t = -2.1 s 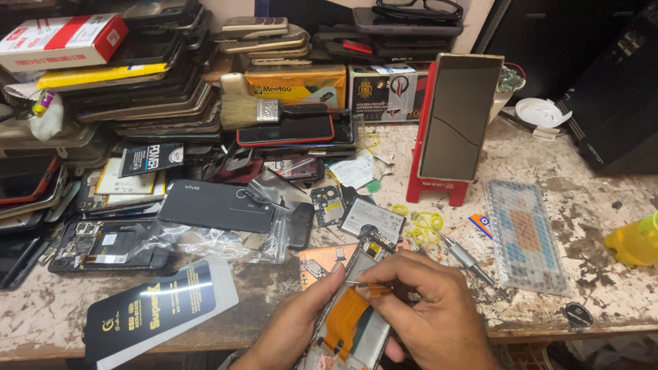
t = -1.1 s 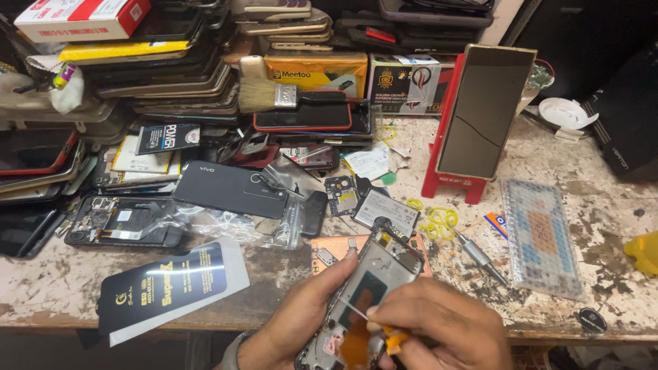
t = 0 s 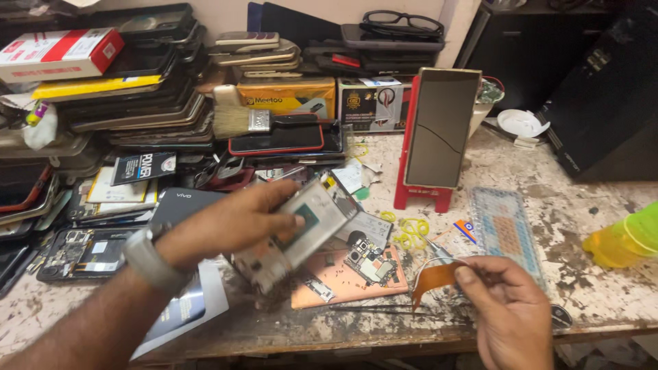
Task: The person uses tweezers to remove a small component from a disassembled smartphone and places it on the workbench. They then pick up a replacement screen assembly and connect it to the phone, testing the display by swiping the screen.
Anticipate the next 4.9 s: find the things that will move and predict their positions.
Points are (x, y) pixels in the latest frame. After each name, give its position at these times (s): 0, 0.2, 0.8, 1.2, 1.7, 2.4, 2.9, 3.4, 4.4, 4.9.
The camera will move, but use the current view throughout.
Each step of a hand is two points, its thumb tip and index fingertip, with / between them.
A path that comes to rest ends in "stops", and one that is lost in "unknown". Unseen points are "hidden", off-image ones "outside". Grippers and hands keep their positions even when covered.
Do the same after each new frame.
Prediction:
stripped silver phone frame: (296, 230) (293, 208) (302, 211) (305, 208) (308, 206) (301, 214) stops
orange flex cable: (435, 279) (436, 286) (429, 287) (430, 285) (430, 278) (431, 270) (420, 260) (395, 266) (382, 264) (389, 277)
bubble wrap sleeve: (504, 228) (504, 228) (504, 228) (504, 228) (504, 228) (504, 228) (504, 228) (504, 228) (504, 228) (521, 229)
left hand: (298, 226)/(307, 207) (304, 202)/(306, 178) (307, 206)/(318, 175) (306, 201)/(316, 175) (315, 211)/(322, 181) (396, 273)/(400, 253) (387, 264)/(390, 261) (372, 266)/(379, 258) (361, 276)/(360, 260) (359, 276)/(367, 243)
right hand: (467, 279)/(470, 265) (463, 285)/(466, 272) (452, 291)/(456, 275) (453, 290)/(454, 276) (455, 286)/(449, 270) (432, 294)/(429, 263) (419, 305)/(421, 252) (419, 306)/(422, 262) (448, 285)/(455, 251) (501, 268)/(544, 228)

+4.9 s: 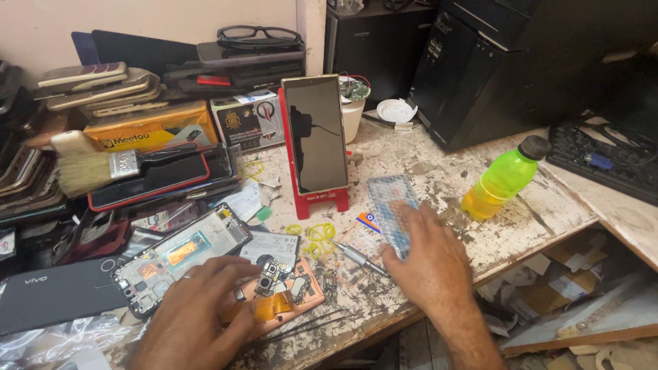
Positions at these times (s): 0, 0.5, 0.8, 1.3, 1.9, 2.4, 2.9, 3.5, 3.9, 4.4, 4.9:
bubble wrap sleeve: (395, 211) (400, 204) (384, 195) (432, 212) (448, 231) (402, 226) (403, 205) (389, 218) (398, 213) (409, 207) (422, 201)
replacement screen assembly with blue and orange backing: (395, 213) (400, 204) (384, 195) (436, 212) (453, 231) (520, 166) (549, 132) (471, 186) (395, 218) (380, 228) (380, 228)
left hand: (252, 308)/(255, 270) (374, 214)/(376, 208) (399, 170)/(410, 171) (432, 254)/(424, 190) (442, 279)/(444, 229) (406, 240)/(423, 228) (411, 206)/(396, 176) (399, 204)/(384, 173) (340, 245)/(349, 199) (246, 352)/(248, 324) (243, 331)/(243, 314)
right hand: (384, 252)/(408, 206) (405, 237)/(432, 196) (400, 252)/(419, 217) (491, 202)/(483, 194) (493, 241)/(485, 221) (577, 145)/(576, 132) (629, 112)/(636, 108) (512, 136)/(505, 121) (411, 174)/(410, 165) (376, 170)/(378, 151) (330, 139)/(332, 127)

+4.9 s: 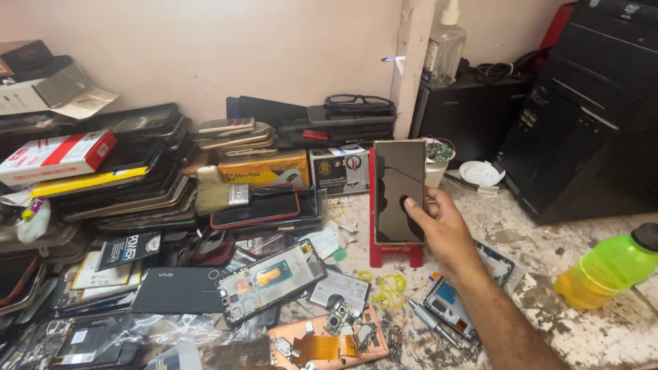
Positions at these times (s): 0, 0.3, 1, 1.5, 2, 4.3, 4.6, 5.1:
left hand: outside/(307, 356) outside/(310, 365) outside outside outside outside outside outside
right hand: (410, 201)/(412, 190) (426, 203)/(415, 196) (401, 220)/(415, 198) (409, 205)/(408, 197) (400, 202)/(400, 186) (407, 205)/(412, 189) (424, 196)/(430, 176) (399, 249)/(421, 182)

